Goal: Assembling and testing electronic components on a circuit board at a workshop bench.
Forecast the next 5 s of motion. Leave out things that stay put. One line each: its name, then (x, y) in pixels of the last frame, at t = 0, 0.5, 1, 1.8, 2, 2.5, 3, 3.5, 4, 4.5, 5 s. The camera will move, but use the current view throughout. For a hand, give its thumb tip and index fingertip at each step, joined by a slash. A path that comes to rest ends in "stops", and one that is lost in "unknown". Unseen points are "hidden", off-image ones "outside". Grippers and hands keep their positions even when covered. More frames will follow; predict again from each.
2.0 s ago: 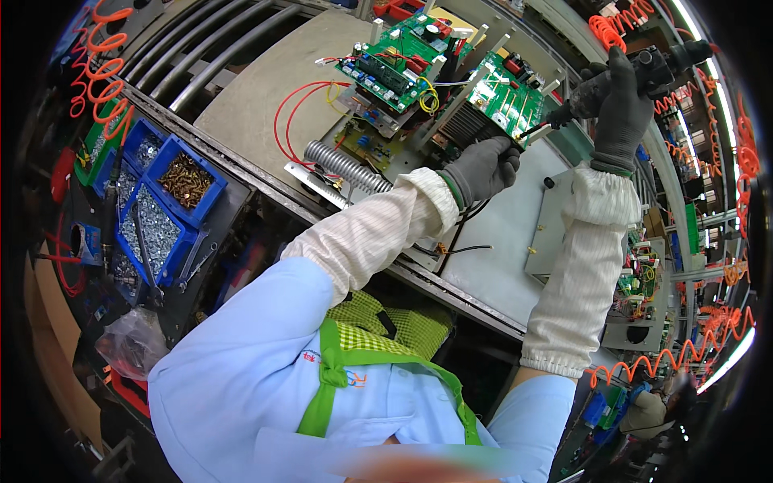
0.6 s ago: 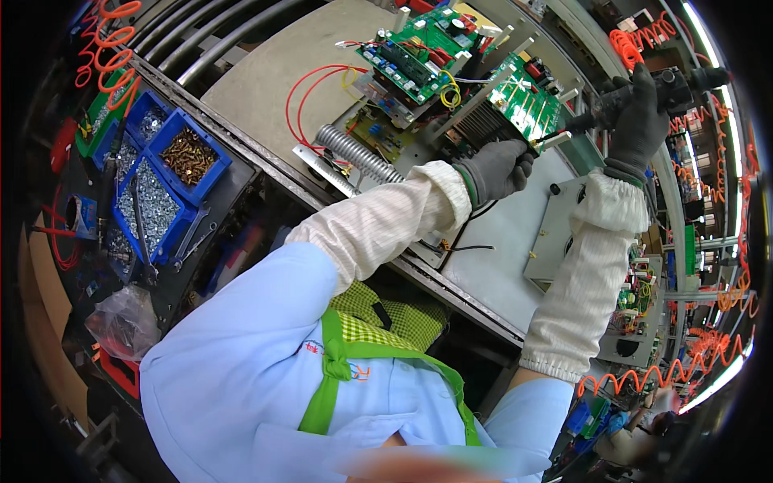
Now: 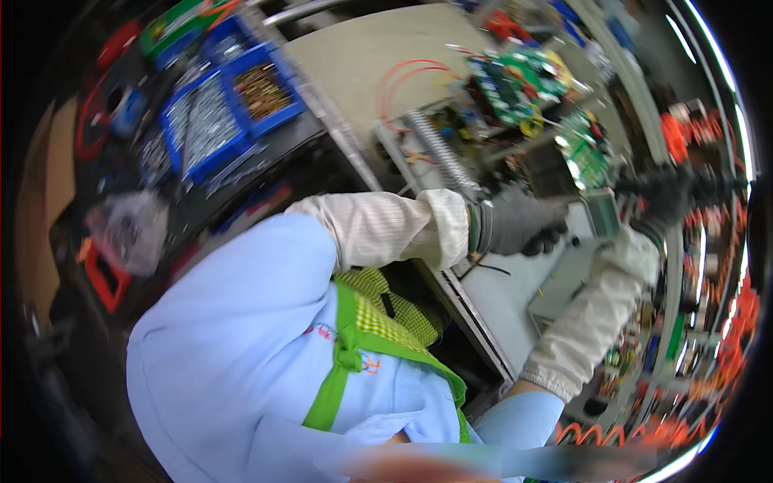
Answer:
black pneumatic screwdriver: (674, 187) (680, 183) (674, 169) (660, 182) (661, 186) stops
small silver wrench: (239, 178) (256, 171) (363, 179) (536, 207) (544, 209) (544, 213) (543, 213) (541, 216) (538, 218) stops
left hand: (569, 222)/(559, 239) (246, 176)/(244, 164) (242, 178)/(245, 160) (556, 212)/(560, 213) (570, 201)/(573, 207) (569, 205)/(573, 212) (572, 197)/(575, 211) stops
right hand: (677, 187)/(672, 177) (684, 159)/(667, 156) (672, 145)/(668, 150) (682, 159)/(671, 164) (686, 162)/(671, 166) (697, 169)/(687, 162) (691, 166)/(680, 162) (681, 165)/(672, 157) stops

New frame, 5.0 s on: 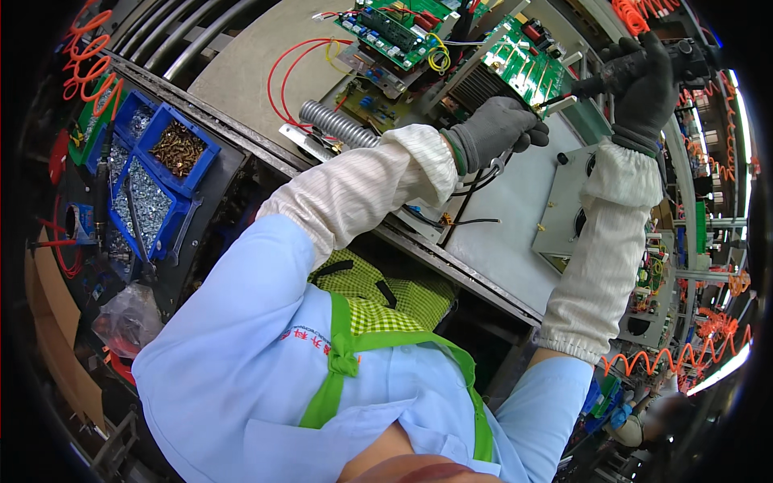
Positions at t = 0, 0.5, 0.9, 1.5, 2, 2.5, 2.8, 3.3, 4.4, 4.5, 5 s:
black pneumatic screwdriver: (636, 70) (633, 70) (627, 66) (637, 67) (642, 61) (650, 63) (664, 65) (630, 29) (606, 6) outside (615, 2)
small silver wrench: (500, 161) (505, 164) (503, 165) (508, 167) (507, 163) (513, 160) (501, 174) (470, 128) (484, 108) stops
left hand: (533, 119)/(541, 128) (537, 117)/(546, 127) (537, 116)/(544, 124) (536, 118)/(545, 123) (536, 118)/(544, 123) (535, 120)/(544, 124) (525, 139)/(532, 140) (494, 107)/(503, 108) (491, 66)/(502, 68) (475, 50)/(496, 65) (483, 53)/(497, 65)
right hand: (648, 40)/(632, 36) (647, 38)/(628, 35) (643, 33)/(628, 31) (644, 34)/(630, 32) (641, 31)/(624, 32) (641, 31)/(625, 32) (660, 22)/(651, 25) outside outside outside (660, 5)/outside

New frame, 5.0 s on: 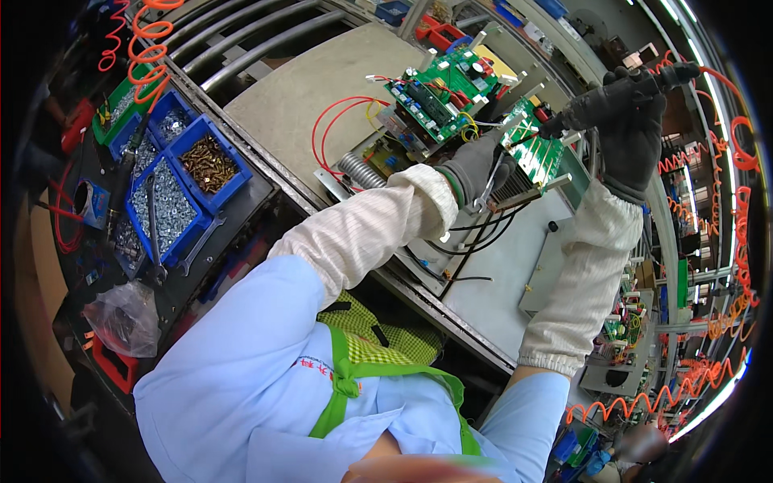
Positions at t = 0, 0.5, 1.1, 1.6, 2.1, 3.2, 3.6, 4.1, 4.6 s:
black pneumatic screwdriver: (616, 99) (612, 99) (613, 101) (609, 95) (612, 105) (610, 105) (620, 103) (619, 106) (621, 116)
left hand: (499, 133)/(508, 144) (497, 136)/(509, 138) (503, 149)/(510, 140) (515, 162)/(504, 140) (506, 159)/(506, 151) (508, 177)/(498, 149) (504, 139)/(515, 147) (503, 133)/(515, 156) (505, 139)/(514, 161)
right hand: (653, 99)/(634, 75) (598, 72)/(591, 74) (605, 80)/(594, 80) (610, 69)/(593, 72) (670, 100)/(629, 72) (607, 76)/(596, 84) (607, 76)/(604, 97) (672, 112)/(629, 75) (671, 117)/(626, 76)

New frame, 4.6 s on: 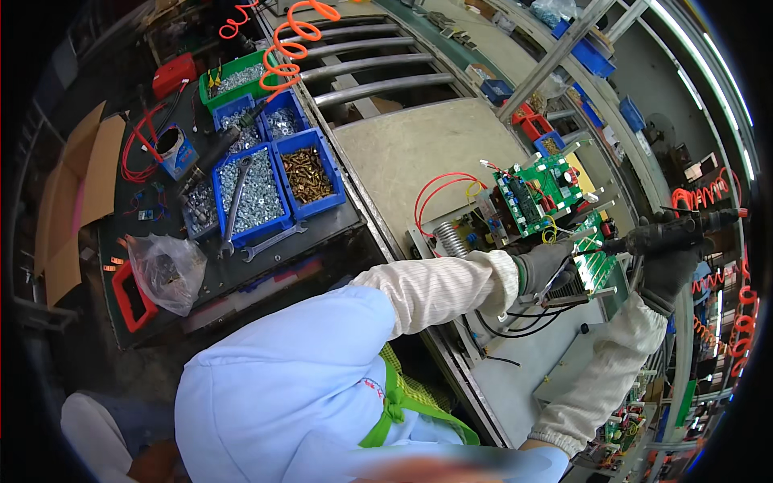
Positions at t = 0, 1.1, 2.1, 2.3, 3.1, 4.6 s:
black pneumatic screwdriver: (668, 234) (665, 219) (619, 435) outside hidden hidden
small silver wrench: (552, 278) (550, 274) (460, 347) (425, 304) (287, 238) (267, 252)
left hand: (571, 239)/(573, 260) (569, 231)/(574, 251) (482, 352)/(485, 355) (415, 314)/(425, 308) (283, 243)/(289, 227) (225, 212)/(219, 201)
right hand: (707, 238)/(679, 199) (657, 207)/(649, 200) (599, 425)/(614, 415) outside (545, 471)/(557, 472) (268, 208)/(259, 188)

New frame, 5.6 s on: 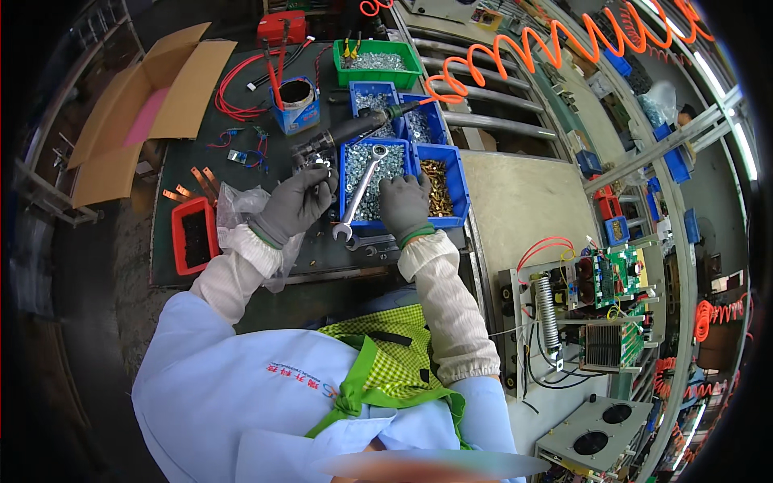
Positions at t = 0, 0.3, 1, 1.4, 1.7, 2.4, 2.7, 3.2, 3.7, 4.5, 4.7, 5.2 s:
clear plastic bag of brass bolts: (254, 229) (254, 229) (254, 229) (260, 226) (260, 228) (292, 238) (269, 224) (272, 224) (278, 232) (272, 215) stops
small brass bolt: hidden hidden hidden hidden hidden hidden hidden hidden (295, 228) (346, 241) hidden hidden
left hand: (315, 170)/(324, 167) (317, 177)/(334, 182) (207, 198)/(217, 200) (266, 234)/(265, 223) (277, 246)/(274, 230) (299, 250)/(301, 222) (277, 231)/(278, 219) (289, 233)/(288, 217) (298, 239)/(290, 227) (328, 250)/(332, 229) (411, 325)/(413, 310) (508, 249)/(501, 248)
right hand: (387, 193)/(385, 189) (374, 184)/(376, 177) (441, 270)/(438, 260) (416, 300)/(417, 288) (410, 305)/(411, 294) (378, 309)/(378, 298) (376, 313)/(376, 301) (374, 315)/(375, 304) (374, 318)/(374, 307) (398, 301)/(373, 289) (434, 296)/(395, 281) (464, 391)/(475, 377)

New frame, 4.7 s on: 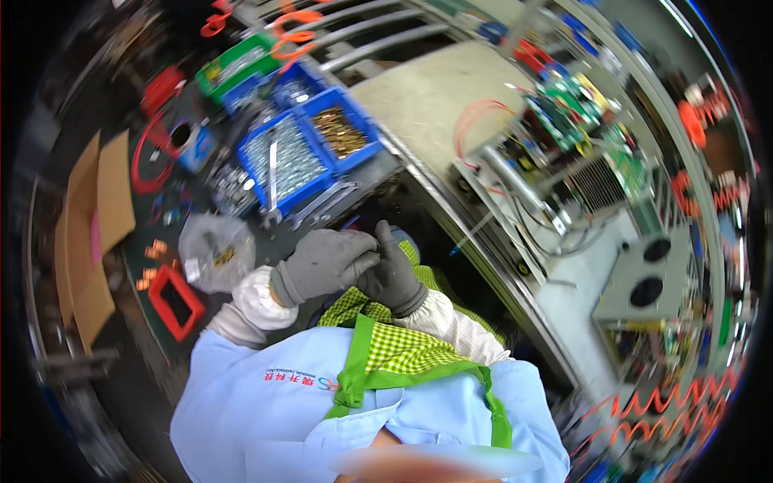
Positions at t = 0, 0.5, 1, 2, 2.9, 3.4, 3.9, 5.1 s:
short black cable with red sleeve: hidden hidden hidden hidden (566, 211) (540, 201) (539, 201) hidden
left hand: (375, 265)/(372, 251) (447, 144)/(443, 149) (437, 131)/(436, 130) (453, 84)/(463, 75) (522, 173)/(538, 182) (536, 176)/(531, 186) (514, 185)/(528, 185) (517, 179)/(528, 185)
right hand: (388, 227)/(345, 234) (484, 304)/(489, 284) (563, 371)/(560, 363) outside (590, 228)/(582, 235) (547, 219)/(548, 214) (557, 183)/(554, 175) (540, 164)/(544, 155)

